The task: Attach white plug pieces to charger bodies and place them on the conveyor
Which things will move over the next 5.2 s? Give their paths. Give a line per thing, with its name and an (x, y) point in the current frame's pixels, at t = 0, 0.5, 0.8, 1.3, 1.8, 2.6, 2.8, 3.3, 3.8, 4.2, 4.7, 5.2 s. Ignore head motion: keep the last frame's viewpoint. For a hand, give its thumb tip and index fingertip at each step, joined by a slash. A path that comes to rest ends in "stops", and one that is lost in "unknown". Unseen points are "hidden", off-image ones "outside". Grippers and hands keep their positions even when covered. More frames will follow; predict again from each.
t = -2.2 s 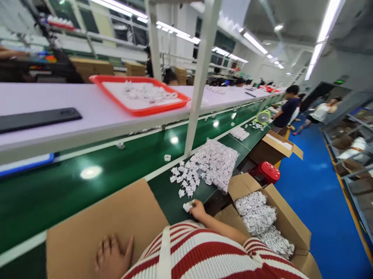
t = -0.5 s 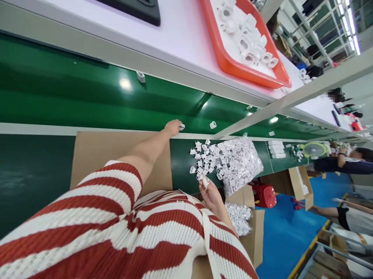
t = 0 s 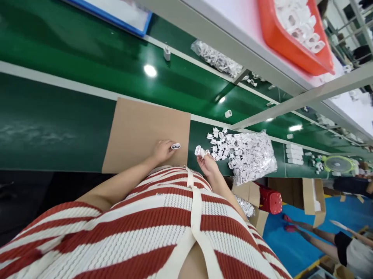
white charger body: (175, 146) (171, 148) (169, 148) (169, 148) (169, 148) (168, 147) (170, 148) (165, 99) (150, 88) stops
white charger body: (228, 114) (228, 114) (228, 114) (228, 114) (228, 114) (228, 114) (228, 114) (228, 114) (228, 114) (195, 110) (192, 136) (192, 143)
handful of white plug pieces: (201, 152) (186, 149) (179, 145) (179, 145) (177, 145) hidden hidden hidden (208, 143) (207, 154) (191, 154) (201, 159)
left hand: (177, 149)/(177, 146) (176, 151)/(176, 145) (176, 150)/(177, 146) (176, 150)/(177, 146) (175, 150)/(176, 147) (174, 151)/(176, 147) (175, 152)/(176, 148) (167, 103)/(166, 101) (189, 104)/(183, 94) (195, 107)/(194, 103) (177, 152)/(182, 136) (179, 177)/(187, 162)
right hand: (199, 154)/(202, 151) (183, 151)/(183, 147) (181, 149)/(178, 150) (181, 149)/(178, 150) (179, 149)/(177, 148) (175, 149)/(174, 149) (177, 151)/(176, 150) (212, 141)/(211, 138) (208, 144)/(208, 140) (204, 156)/(206, 152) (188, 155)/(190, 151) (198, 158)/(199, 154)

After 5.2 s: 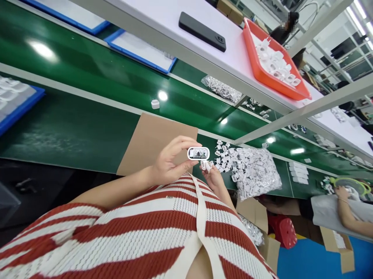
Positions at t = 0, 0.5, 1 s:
white charger body: (198, 153) (186, 153) (181, 154)
handful of white plug pieces: (206, 166) (207, 160) (195, 156)
left hand: (196, 161)/(204, 147) (186, 155)/(187, 152) (183, 159)/(182, 153)
right hand: (204, 165)/(205, 162) (206, 159)/(207, 156) (192, 155)/(192, 154)

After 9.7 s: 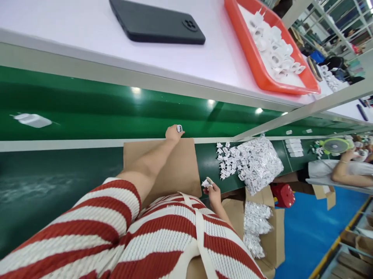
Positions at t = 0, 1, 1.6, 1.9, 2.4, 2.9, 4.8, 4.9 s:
white charger body: (180, 129) (169, 177) (167, 180) (167, 181) (165, 181) (168, 185) (146, 141) (146, 141)
handful of white plug pieces: (207, 184) hidden (177, 171) (176, 171) (176, 170) (177, 170) (201, 177) (210, 170)
left hand: (184, 132)/(179, 127) (176, 176)/(175, 171) (176, 176)/(175, 171) (176, 176)/(175, 172) (175, 176)/(174, 172) (175, 179)/(174, 171) (152, 156)/(139, 148) (156, 170)/(145, 162)

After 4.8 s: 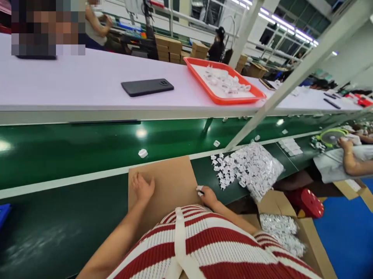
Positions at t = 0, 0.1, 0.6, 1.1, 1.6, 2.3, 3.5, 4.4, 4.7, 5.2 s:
white charger body: (216, 143) (216, 143) (216, 143) (216, 143) (216, 143) (216, 143) (184, 193) (184, 192) (185, 196) (232, 213)
handful of white plug pieces: (200, 190) (208, 181) (212, 161) (211, 163) (200, 180) (206, 190) (187, 185) (185, 185) (191, 183) (222, 196)
left hand: (152, 177)/(140, 171) (156, 189)/(146, 184) (173, 212)/(161, 202) (171, 212)/(160, 203) (171, 204)/(163, 199) (195, 148)/(198, 143) (189, 190)/(185, 187) (187, 190)/(185, 187) (190, 192)/(186, 190) (224, 210)/(216, 203)
right hand: (202, 192)/(198, 188) (206, 188)/(202, 183) (212, 163)/(211, 159) (212, 165)/(209, 163) (202, 183)/(198, 180) (202, 191)/(203, 191) (190, 188)/(186, 188) (188, 189)/(185, 189) (190, 187)/(187, 185) (221, 200)/(217, 200)

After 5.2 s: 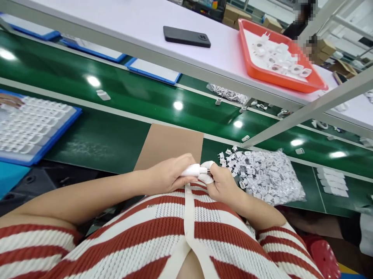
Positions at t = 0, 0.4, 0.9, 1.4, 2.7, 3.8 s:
white charger body: (191, 170) (194, 159) (197, 147) hidden (162, 115) (162, 115)
white charger body: (245, 139) (245, 139) (245, 139) (245, 139) (222, 124) (175, 154)
handful of white plug pieces: (206, 172) (211, 160) (210, 151) (216, 162) (218, 170) (188, 155)
left hand: (197, 179)/(195, 173) (201, 168)/(200, 162) (195, 143)/(200, 148) unknown
right hand: (203, 175)/(199, 172) (208, 165)/(210, 167) (205, 148)/(204, 151) (216, 165)/(214, 162) (215, 168)/(216, 169) (190, 159)/(187, 160)

